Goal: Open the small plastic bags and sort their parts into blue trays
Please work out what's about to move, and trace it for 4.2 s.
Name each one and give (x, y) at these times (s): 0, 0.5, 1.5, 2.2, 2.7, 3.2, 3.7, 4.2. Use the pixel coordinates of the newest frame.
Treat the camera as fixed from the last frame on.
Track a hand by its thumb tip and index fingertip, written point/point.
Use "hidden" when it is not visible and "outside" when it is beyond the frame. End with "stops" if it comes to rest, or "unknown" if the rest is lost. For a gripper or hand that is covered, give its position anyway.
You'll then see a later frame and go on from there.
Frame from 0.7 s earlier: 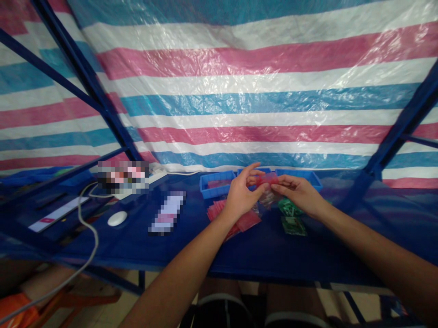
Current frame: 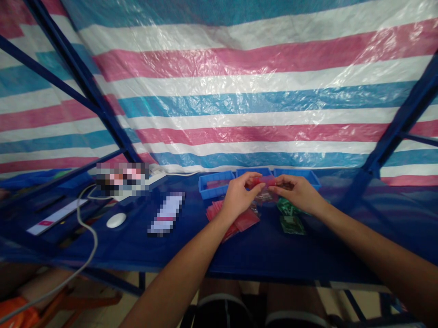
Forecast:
pink zip bag of small parts: (266, 190) (263, 191) (263, 189) (266, 190) (266, 187) (267, 184) (271, 182) (277, 180)
left hand: (264, 185)/(263, 177) (263, 183)/(263, 181) (265, 183)/(259, 168) (258, 189)/(265, 187) (263, 188)/(268, 185) (265, 189)/(266, 174) (268, 186)/(261, 173) (273, 194)/(265, 172)
right hand: (271, 190)/(270, 187) (273, 184)/(270, 181) (274, 183)/(274, 177) (271, 191)/(269, 190) (272, 187)/(270, 185) (274, 184)/(273, 180) (275, 182)/(276, 167) (281, 176)/(284, 164)

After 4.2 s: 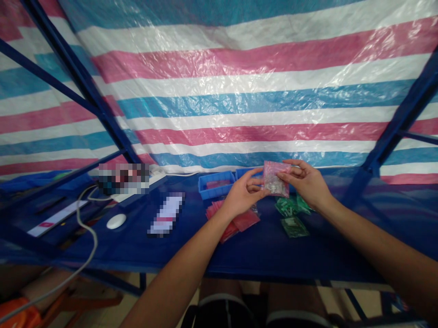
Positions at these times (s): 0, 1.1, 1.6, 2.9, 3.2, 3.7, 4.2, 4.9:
pink zip bag of small parts: (276, 179) (232, 161) (217, 179) (215, 183) stops
pink zip bag of small parts: (246, 218) (246, 218) (246, 218) (260, 195) (257, 191) (263, 190) (265, 185) (262, 182)
left hand: (272, 194)/(265, 172) (227, 162)/(219, 154) (215, 181)/(210, 167) (258, 195)/(259, 190) (254, 188)/(253, 187) (256, 194)/(256, 178) (260, 196)/(259, 187) (258, 189)/(260, 190)
right hand: (280, 175)/(283, 163) (276, 179)/(275, 173) (274, 180)/(272, 176) (270, 186)/(267, 185) (268, 187)/(267, 182) (270, 188)/(269, 187) (271, 183)/(272, 183) (272, 180)/(269, 180)

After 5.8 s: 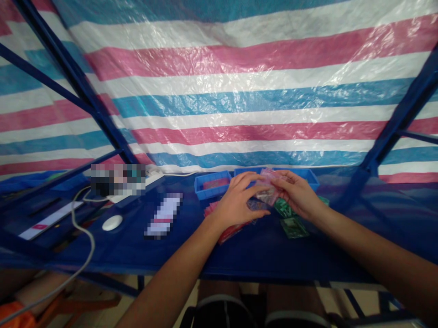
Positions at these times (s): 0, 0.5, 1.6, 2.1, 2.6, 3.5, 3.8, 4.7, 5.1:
pink zip bag of small parts: (268, 186) (259, 186) (262, 180) (265, 186) (266, 191) (219, 179) (220, 180) (217, 182) (215, 183)
left hand: (270, 212)/(273, 190) (255, 192)/(257, 171) (254, 184)/(252, 184) (259, 189)/(248, 164) (261, 192)/(263, 183) (214, 182)/(215, 178) (218, 181)/(219, 180) (228, 177)/(228, 180) (267, 189)/(265, 186)
right hand: (274, 179)/(274, 175) (269, 185)/(266, 174) (284, 165)/(272, 175) (270, 183)/(270, 186) (267, 187)/(267, 186) (266, 185)/(265, 184) (265, 185)/(265, 184) (262, 213)/(254, 209) (266, 219)/(259, 212)

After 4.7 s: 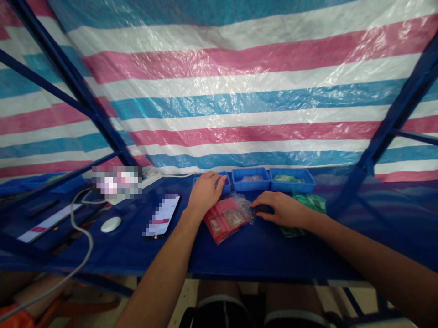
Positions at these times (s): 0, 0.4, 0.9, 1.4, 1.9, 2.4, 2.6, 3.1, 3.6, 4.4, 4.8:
small clear bag of parts: (252, 210) (255, 210) (258, 202) (263, 187) (261, 187) (263, 187) (263, 187) (267, 189) (260, 187) (269, 192) (265, 191)
left hand: (226, 178)/(226, 181) (264, 190)/(262, 186) (260, 193)/(263, 193) (261, 193)/(265, 182) (261, 192)/(262, 176) (260, 197)/(266, 179) (262, 197)/(268, 178) (265, 195)/(271, 190) (261, 190)/(263, 182) (270, 205)/(276, 187) (265, 195)/(268, 191)
right hand: (260, 214)/(251, 209) (263, 219)/(256, 212) (268, 210)/(259, 210) (267, 187)/(269, 181) (264, 191)/(265, 182) (264, 195)/(266, 185) (264, 194)/(265, 186) (268, 187)/(264, 177) (264, 188)/(261, 185) (268, 192)/(267, 182) (266, 190)/(266, 186)

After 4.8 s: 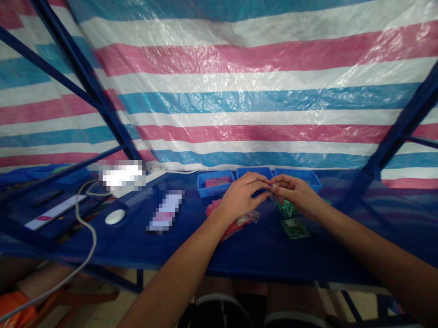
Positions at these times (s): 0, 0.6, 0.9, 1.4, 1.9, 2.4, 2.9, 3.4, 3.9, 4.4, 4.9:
small clear bag of parts: (270, 190) (267, 183) (272, 186) (267, 184) (271, 171) (260, 177) hidden hidden hidden hidden hidden
small clear bag of parts: hidden hidden hidden (253, 213) (253, 203) (249, 195) (265, 189) (267, 191) (264, 187) (263, 185) (270, 187)
left hand: (270, 194)/(273, 191) (268, 189)/(266, 190) (270, 194)/(276, 182) (266, 182)/(264, 186) (260, 205)/(259, 197) (253, 202)/(256, 194) (267, 187)/(269, 183) (267, 191)/(268, 181) (266, 198)/(267, 182) (267, 188)/(265, 178) (269, 183)/(270, 186)
right hand: (272, 189)/(271, 185) (271, 186)/(269, 190) (274, 184)/(269, 176) (272, 184)/(271, 186) (275, 172)/(272, 166) (271, 187)/(267, 182) (265, 196)/(263, 186) (269, 190)/(270, 185) (267, 194)/(266, 187) (269, 190)/(265, 183) (272, 184)/(269, 192)

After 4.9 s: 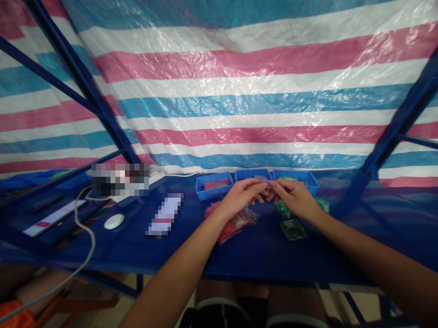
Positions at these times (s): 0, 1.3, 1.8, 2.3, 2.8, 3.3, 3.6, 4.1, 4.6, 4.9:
small clear bag of parts: (268, 189) (267, 188) (263, 187) (262, 179) (257, 179) (257, 179) hidden hidden hidden hidden
pile of green plastic bags: (292, 220) (292, 220) (292, 220) (292, 220) (292, 220) (286, 215) (257, 210) stops
left hand: (267, 186)/(269, 187) (269, 193)/(270, 191) (262, 184)/(262, 181) (259, 199)/(261, 200) (260, 199)/(261, 201) (260, 196)/(260, 198) (256, 184)/(258, 184) (265, 192)/(266, 179) (260, 187)/(260, 173) (260, 191)/(268, 185)
right hand: (269, 186)/(267, 194) (268, 186)/(266, 186) (267, 191)/(262, 178) (270, 179)/(266, 172) (303, 222)/(291, 193) (288, 237)/(291, 205) (261, 213)/(258, 204) (266, 186)/(263, 190) (265, 184)/(265, 172) (267, 181)/(265, 181)

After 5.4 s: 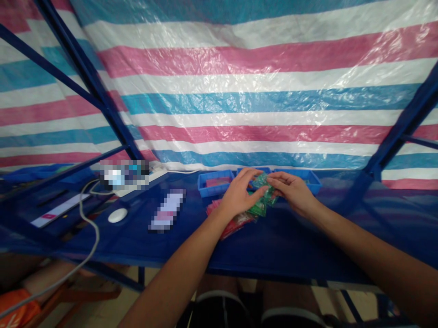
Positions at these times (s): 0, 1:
left hand: (268, 189)/(266, 173) (264, 188)/(270, 183)
right hand: (269, 181)/(268, 179) (268, 181)/(273, 188)

